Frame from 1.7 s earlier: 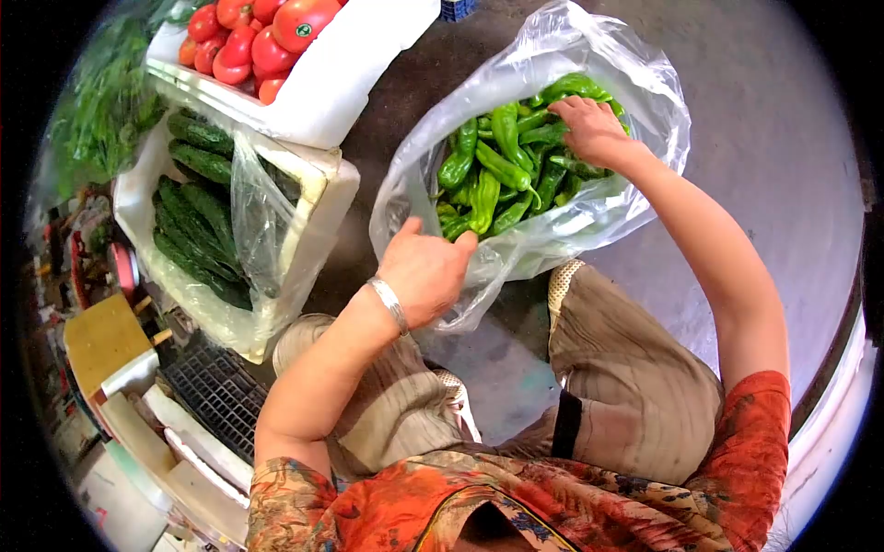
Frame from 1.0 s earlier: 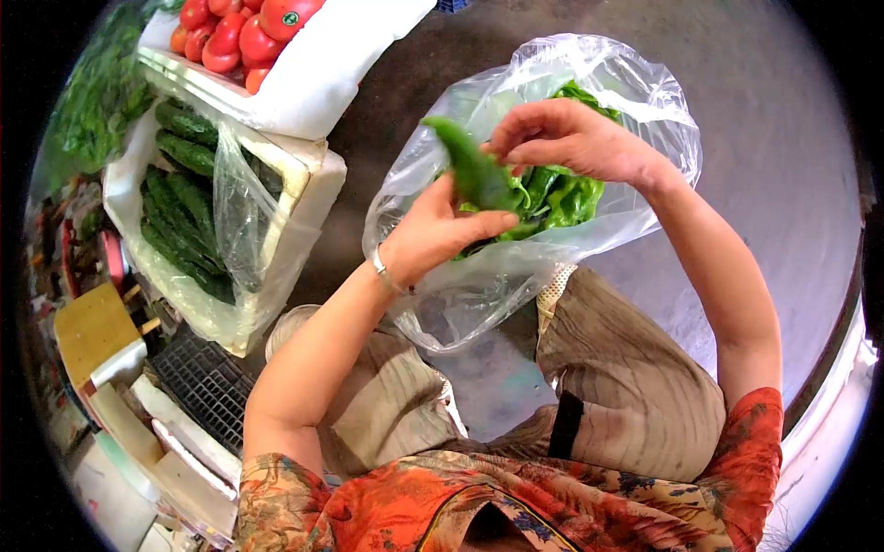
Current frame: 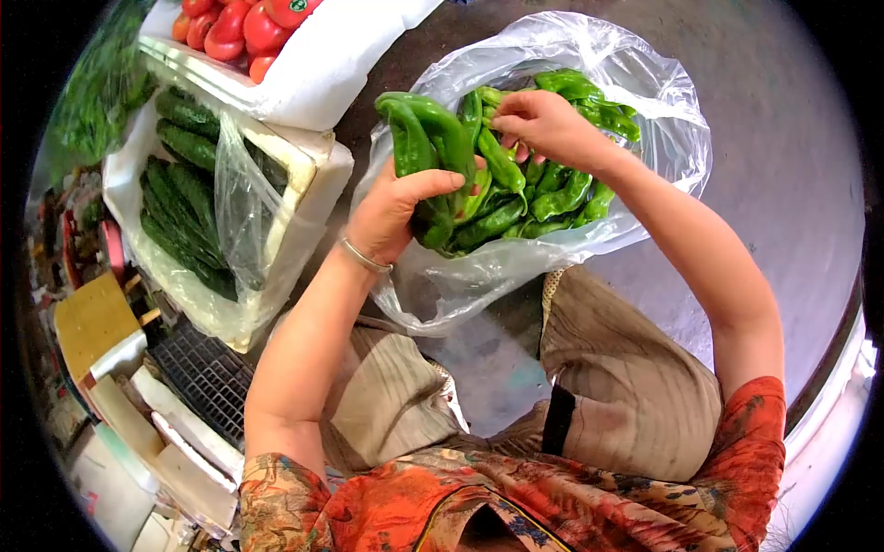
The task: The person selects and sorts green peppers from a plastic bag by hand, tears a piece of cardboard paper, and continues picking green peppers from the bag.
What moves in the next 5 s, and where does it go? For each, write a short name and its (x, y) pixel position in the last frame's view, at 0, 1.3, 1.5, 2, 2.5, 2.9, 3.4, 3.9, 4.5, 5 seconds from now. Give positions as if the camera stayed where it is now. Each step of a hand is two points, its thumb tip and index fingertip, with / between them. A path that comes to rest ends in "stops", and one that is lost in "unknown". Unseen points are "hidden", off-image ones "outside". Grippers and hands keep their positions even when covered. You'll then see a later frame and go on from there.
bunch of large green peppers: (431, 159) (438, 169) (447, 167) (428, 164) (458, 160) (425, 188) (431, 188) (437, 188) (456, 191) (373, 183)
left hand: (459, 179)/(467, 144) (462, 184)/(472, 149) (469, 190)/(475, 149) (450, 182)/(446, 131) (440, 170)/(464, 145) (371, 162)/(467, 142) (422, 193)/(479, 146) (417, 159)/(468, 109) (390, 184)/(447, 146) (277, 199)/(336, 150)
right hand: (491, 141)/(493, 137) (502, 122)/(495, 106) (493, 132)/(475, 123) (578, 106)/(565, 72) (466, 215)/(495, 90) (565, 109)/(563, 93) (593, 116)/(592, 105) (578, 129)/(569, 106) (537, 142)/(516, 131) (573, 203)/(564, 190)

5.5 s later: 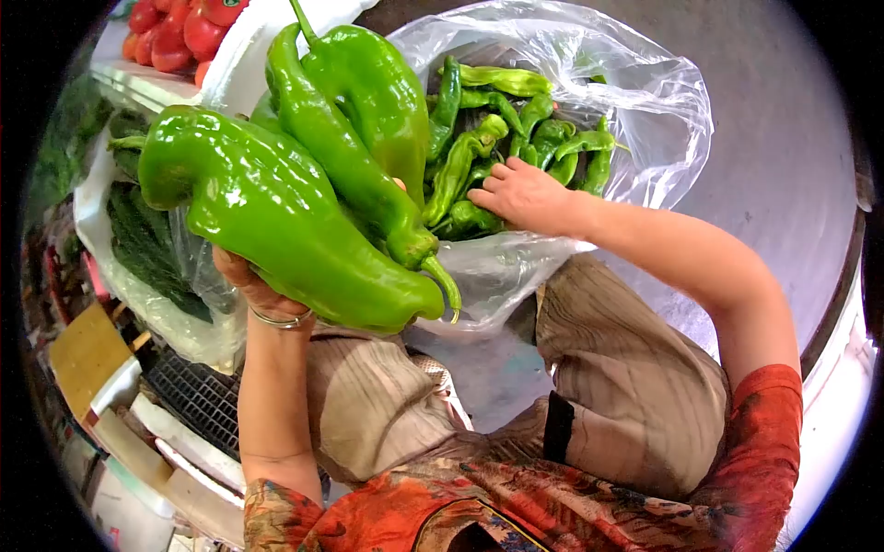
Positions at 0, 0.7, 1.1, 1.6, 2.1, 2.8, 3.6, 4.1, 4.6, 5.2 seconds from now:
bunch of large green peppers: (307, 186) (302, 190) (293, 193) (305, 195) (288, 206) (286, 198) (282, 206) (281, 203) (292, 187) (305, 189)
handful of dark green peppers: hidden hidden hidden hidden hidden hidden hidden hidden (563, 168) (607, 163)
left hand: (198, 235)/(253, 159) (195, 247)/(252, 166) (180, 256)/(264, 154) (183, 264)/(287, 146) (172, 277)/(268, 155) (212, 219)/(268, 154) (226, 225)/(270, 166) (219, 231)/(278, 169) (182, 249)/(266, 138) (213, 285)/(276, 150)
right hand: (506, 217)/(485, 198) (484, 212)/(469, 207) (481, 241)/(482, 235) (491, 248)/(488, 234) (583, 147)/(566, 130) (475, 133)/(454, 122) (508, 90)/(494, 62) (512, 122)/(508, 100) (608, 221)/(579, 195) (653, 236)/(589, 172)

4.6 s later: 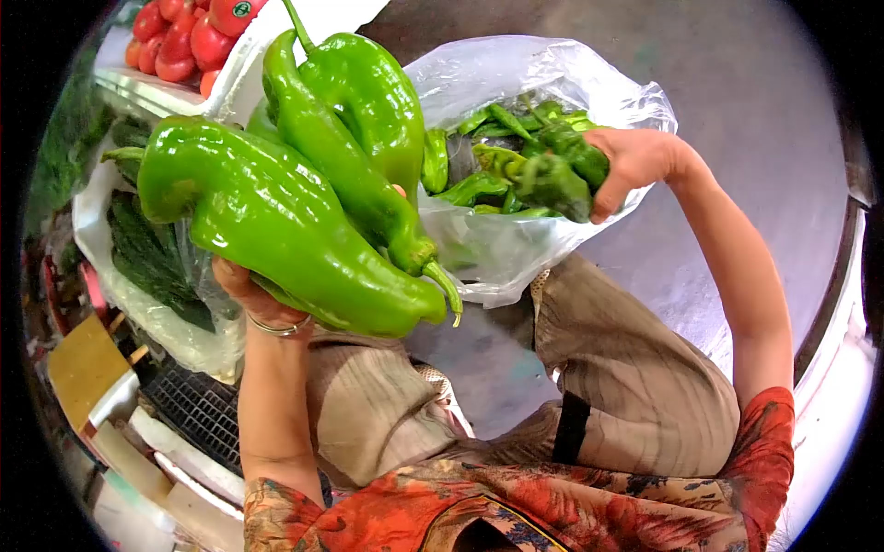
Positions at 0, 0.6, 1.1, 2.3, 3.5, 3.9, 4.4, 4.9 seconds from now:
bunch of large green peppers: (304, 190) (320, 189) (306, 205) (293, 211) (309, 219) (326, 207) (544, 151) (488, 81)
handful of dark green peppers: (555, 172) (596, 165) (551, 122) hidden (507, 247) (590, 200) (633, 118) (567, 55)
left hand: (196, 247)/(278, 144) (230, 277)/(291, 153) (241, 223)/(299, 168) (246, 226)/(281, 170) (271, 215)/(327, 157) (209, 255)/(307, 154) (531, 171)/(533, 121) (443, 11)/(479, 35)
right hand: (600, 220)/(571, 197) (642, 230)/(580, 174) (573, 161)/(561, 124) (497, 236)/(476, 208) (554, 280)/(534, 250) (616, 259)/(586, 205) (681, 143)/(586, 102) (583, 5)/(533, 15)

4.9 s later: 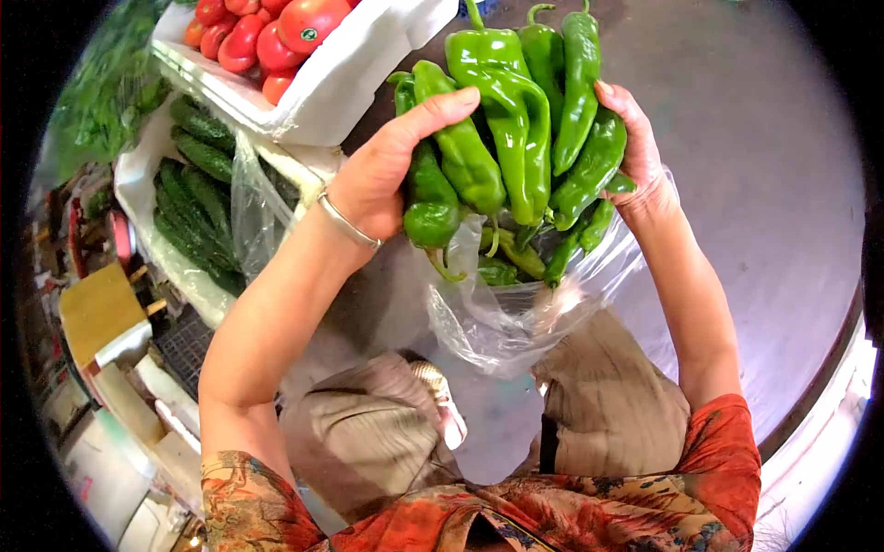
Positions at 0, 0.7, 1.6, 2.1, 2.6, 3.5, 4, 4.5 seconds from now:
bunch of large green peppers: (508, 145) (413, 267) hidden hidden hidden hidden hidden hidden
handful of dark green peppers: (580, 124) (508, 241) hidden hidden hidden hidden hidden hidden
left hand: (476, 92)/(506, 105) (333, 243)/(391, 234) unknown
right hand: (600, 81)/(558, 82) (543, 196)/(480, 187) unknown

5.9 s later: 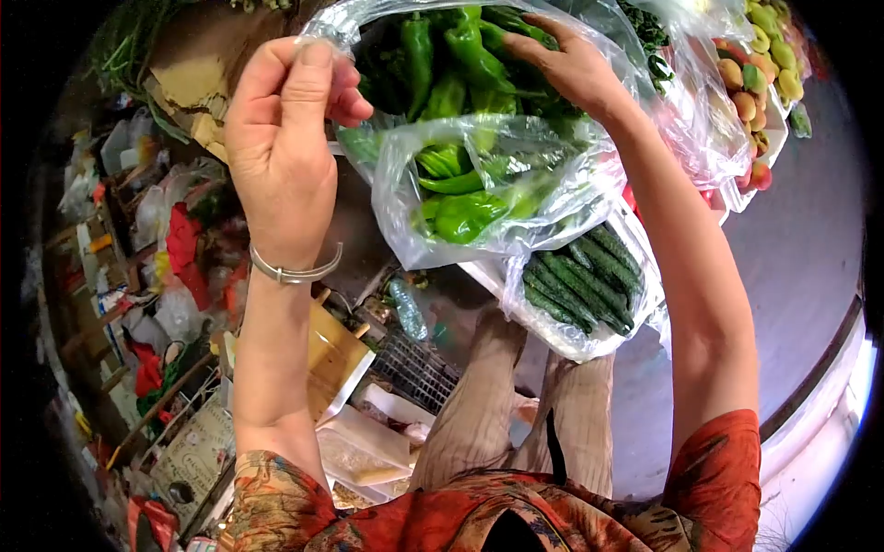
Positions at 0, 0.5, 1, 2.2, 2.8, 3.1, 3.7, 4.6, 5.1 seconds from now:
bunch of large green peppers: (463, 69) (502, 82) (502, 82) hidden hidden hidden hidden hidden hidden
bunch of slim green peppers: hidden hidden hidden hidden (695, 307) (684, 347) (686, 348) (685, 344) (684, 339)
clear plastic bag full of peppers: (470, 131) (463, 148) stops
left hand: (315, 50)/(341, 58) (464, 164)/(447, 73) (607, 379)/(625, 351) (682, 382)/(686, 372) (693, 358)/(692, 350) (688, 345)/(684, 339) (694, 348)/(691, 344) (692, 348)/(684, 338) (690, 344)/(682, 332)
right hand: (497, 47)/(509, 24) (591, 212)/(592, 174) (674, 350)/(669, 337) (692, 331)/(689, 327) (691, 320)/(690, 315) (697, 357)/(696, 353) (681, 317)/(681, 317) (675, 297)/(675, 300) (692, 334)/(688, 339)

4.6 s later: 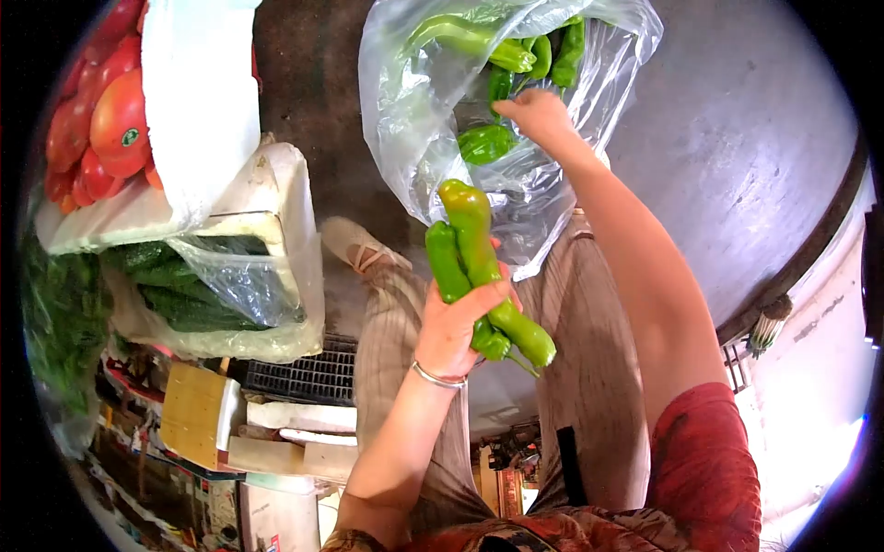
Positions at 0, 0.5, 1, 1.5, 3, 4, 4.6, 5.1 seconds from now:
bunch of slim green peppers: (477, 273) (472, 257) (483, 248) (472, 267) (482, 277) (501, 308) (488, 302) (450, 289)
broad green pepper: (485, 144) (485, 144) (485, 144) (485, 144) (485, 144) (479, 145) (538, 132) (621, 253)
left hand: (502, 286)/(488, 242) (494, 271)/(477, 227) (506, 271)/(484, 241) (490, 291)/(496, 246) (488, 324)/(462, 222) (498, 373)/(508, 249) (481, 361)/(481, 244) (446, 328)/(452, 244)
right hand: (496, 108)/(513, 111) (548, 200)/(542, 215) (534, 304)/(535, 289) (562, 85)/(575, 84) (558, 72)/(568, 63) (493, 156)/(475, 132) (544, 166)/(561, 137) (647, 285)/(611, 212)

